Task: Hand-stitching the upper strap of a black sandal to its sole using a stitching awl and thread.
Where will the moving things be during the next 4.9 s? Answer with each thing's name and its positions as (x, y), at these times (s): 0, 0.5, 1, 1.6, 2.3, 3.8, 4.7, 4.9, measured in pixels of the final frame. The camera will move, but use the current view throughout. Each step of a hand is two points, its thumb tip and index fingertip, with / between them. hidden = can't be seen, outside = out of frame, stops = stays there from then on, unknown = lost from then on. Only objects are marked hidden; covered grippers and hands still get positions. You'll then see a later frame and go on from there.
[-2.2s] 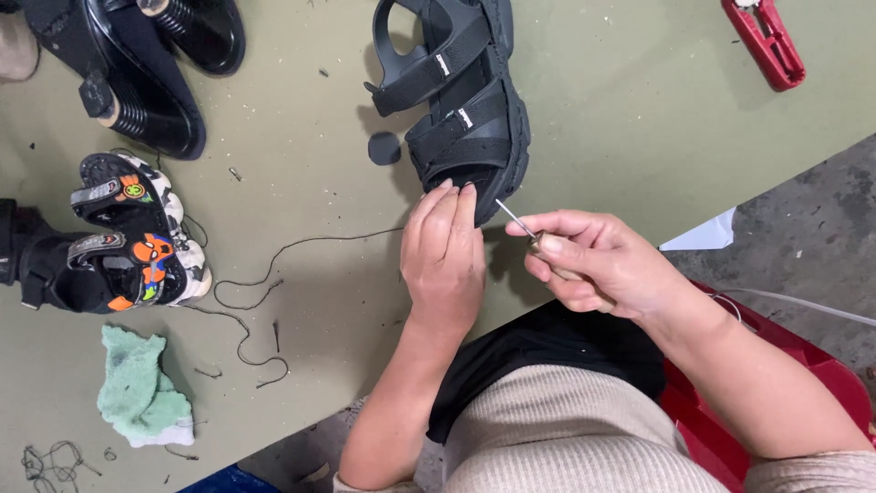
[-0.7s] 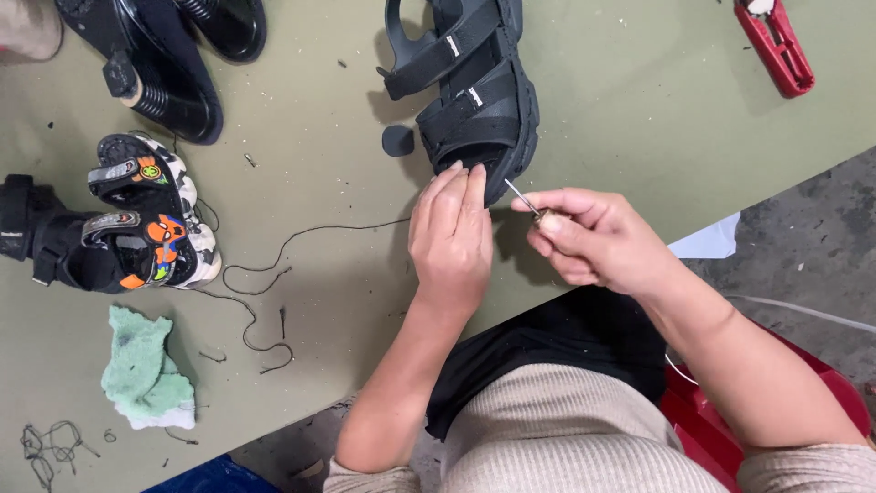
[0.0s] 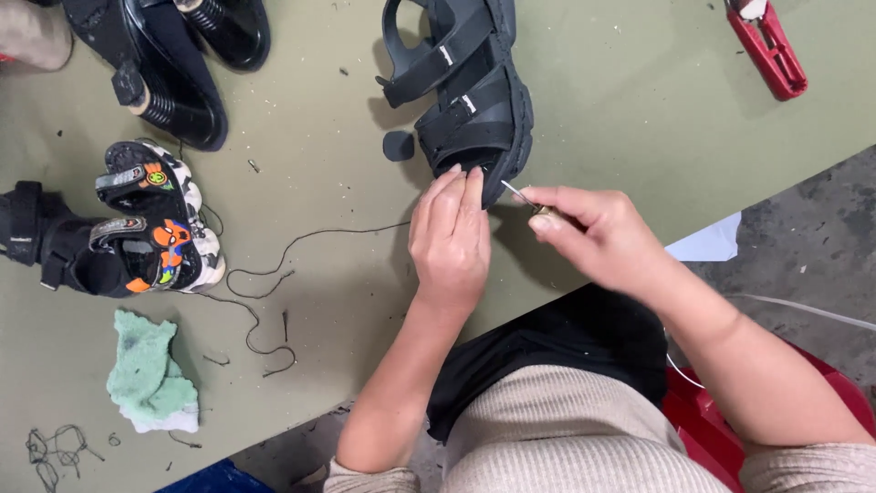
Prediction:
wooden-handled stitching awl: (543, 214) (543, 211) (542, 211) (529, 218) (523, 222) stops
left hand: (475, 189)/(478, 170) (474, 188)/(477, 169) (475, 189)/(478, 171) (462, 195)/(468, 179) (447, 205)/(448, 181) (447, 184)/(458, 189) (456, 197)/(462, 198) (462, 185)/(471, 188)
right hand: (538, 222)/(522, 197) (537, 225)/(519, 199) (538, 220)/(514, 200) (525, 222)/(509, 200) (514, 228)/(505, 202) stops

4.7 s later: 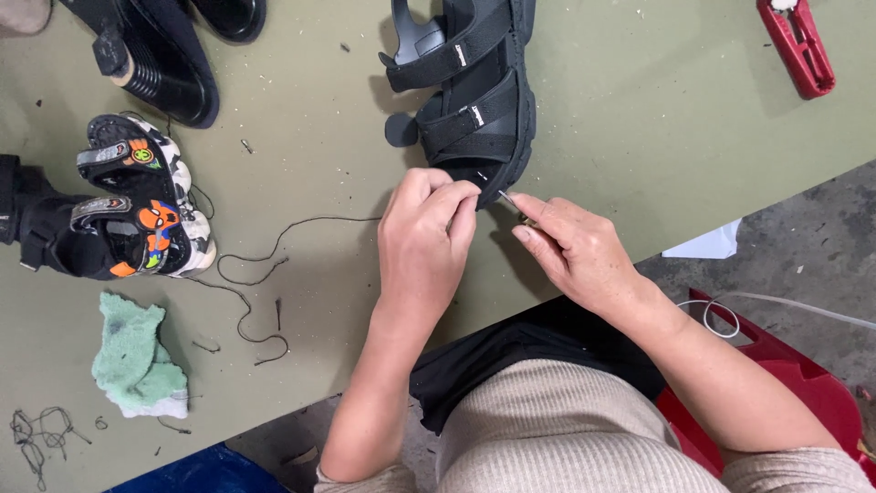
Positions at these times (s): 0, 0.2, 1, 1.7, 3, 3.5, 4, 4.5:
left hand: (465, 191)/(471, 193) (472, 179)/(481, 182) (462, 164)/(478, 163) (464, 169)/(467, 165) (461, 171)/(462, 176) (460, 173)/(450, 162) (458, 173)/(453, 174) (462, 180)/(453, 178)

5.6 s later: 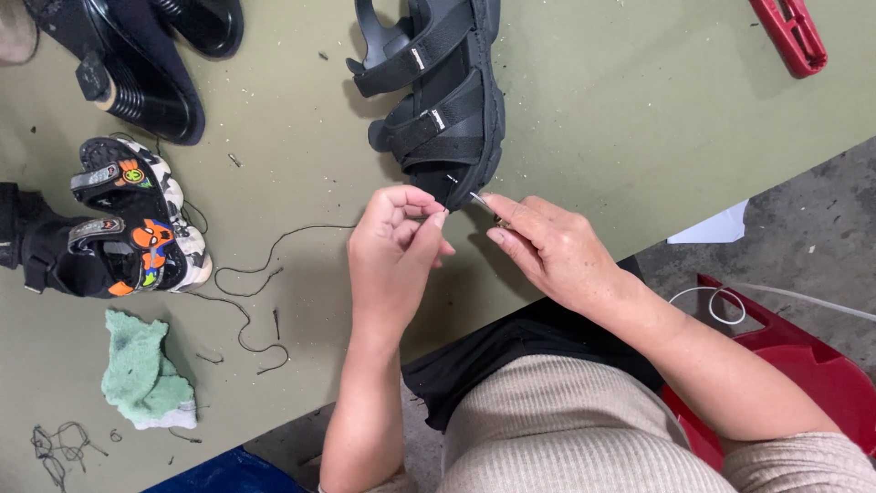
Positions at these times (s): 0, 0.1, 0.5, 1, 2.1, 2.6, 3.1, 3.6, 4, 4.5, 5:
black strap sandal: (439, 75) (439, 76) (440, 78) (443, 87) (466, 101) (461, 101) (458, 105) (460, 105) (460, 104) (459, 106) (448, 111)
wooden-handled stitching awl: (501, 220) (500, 221) (502, 229) (496, 236) (524, 245) (520, 243) (515, 244) (516, 243) (516, 244) (514, 248) (505, 255)
long black thread: (312, 226) (310, 225) (298, 230) (295, 234) (326, 313) (355, 279) (319, 314) stops
left hand: (435, 218)/(432, 208) (435, 220)/(433, 209) (439, 235)/(439, 210) (447, 236)/(432, 205) (307, 332)/(314, 322) (353, 285)/(342, 259) (448, 242)/(443, 215) (443, 233)/(448, 221) (441, 233)/(447, 228) (439, 225)/(447, 223) (433, 234)/(442, 235)
right hand: (496, 232)/(484, 204) (497, 233)/(483, 203) (492, 241)/(481, 209) (495, 240)/(478, 212) (521, 253)/(505, 209) (517, 251)/(497, 213) (515, 251)/(494, 213) (514, 252)/(494, 214) (512, 255)/(490, 219) (511, 257)/(490, 218) (499, 262)/(480, 223)

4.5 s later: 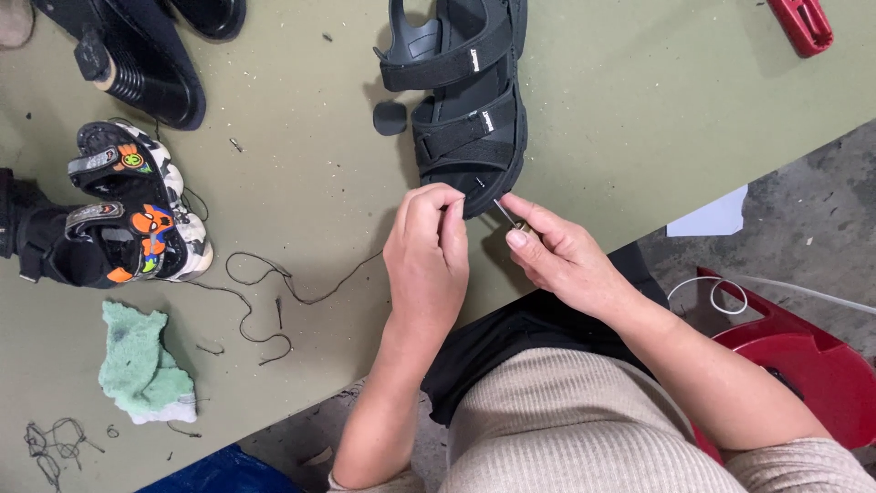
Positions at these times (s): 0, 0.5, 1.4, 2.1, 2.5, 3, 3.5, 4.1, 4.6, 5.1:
black strap sandal: (468, 79) (457, 85) (429, 88) (430, 77) (423, 84) (419, 93) (408, 90) (414, 87) (410, 91) (406, 87)
wooden-handled stitching awl: (521, 227) (513, 234) (485, 256) (491, 253) (492, 253) (494, 253) (485, 252) (484, 257) (486, 254) (465, 245)
long black thread: (331, 292) (330, 291) (321, 299) (297, 305) (287, 309) (280, 313) (276, 305) (273, 291) stops
left hand: (448, 200)/(456, 198) (442, 210)/(452, 210) (437, 214)/(420, 194) (451, 211)/(431, 190) (442, 213)/(430, 194) (439, 216)/(427, 196) (421, 219)/(410, 196) (409, 217)/(397, 194) (410, 216)/(399, 194) (413, 210)/(400, 190)
right hand: (519, 236)/(497, 198) (507, 240)/(487, 202) (461, 226)/(437, 196) (472, 227)/(439, 196) (479, 228)/(446, 206) (481, 224)/(450, 210) (475, 224)/(445, 203) (471, 229)/(444, 205) (475, 229)/(439, 203) (456, 230)/(442, 176)

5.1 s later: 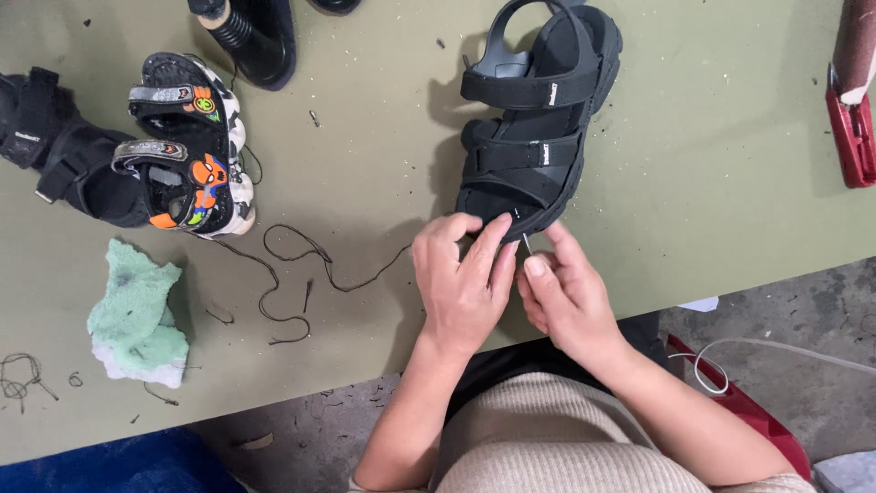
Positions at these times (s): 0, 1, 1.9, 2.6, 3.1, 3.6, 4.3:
black strap sandal: (534, 120) (548, 123) (556, 120) (550, 122) stops
wooden-handled stitching awl: (539, 281) (561, 278) (575, 283) (563, 275) stops
left hand: (508, 237)/(506, 216) (534, 236)/(528, 218) (539, 238)/(536, 218) (533, 240)/(531, 227) (528, 239)/(537, 224) (528, 239)/(523, 213) (529, 238)/(524, 217)
right hand: (535, 265)/(531, 209) (561, 276)/(567, 218) (578, 274)/(570, 210) (562, 279)/(567, 217) stops

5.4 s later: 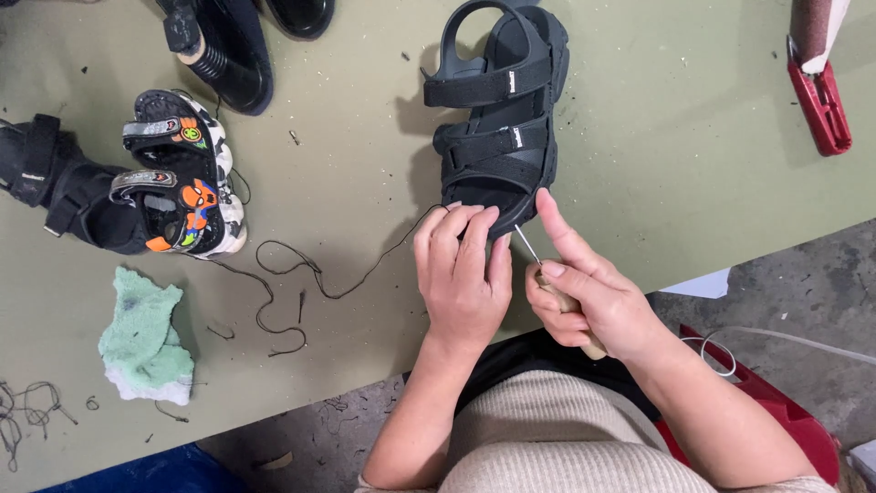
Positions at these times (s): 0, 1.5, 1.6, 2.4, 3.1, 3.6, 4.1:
black strap sandal: (498, 112) (496, 116) (497, 118) (507, 123) (475, 132) (483, 131) (492, 135)
wooden-handled stitching awl: (554, 289) (530, 275) (528, 275) (560, 296) (546, 301) (517, 271) (521, 271)
left hand: (501, 228)/(494, 208) (493, 231)/(484, 211) (493, 232)/(484, 212) (510, 233)/(503, 215) (492, 241)/(480, 225) (483, 241)/(473, 224) (490, 246)/(482, 226)
right hand: (551, 271)/(534, 194) (526, 276)/(535, 207) (524, 277)/(537, 209) (556, 280)/(538, 208) (547, 287)/(529, 209) (515, 278)/(510, 228) (518, 277)/(523, 217)

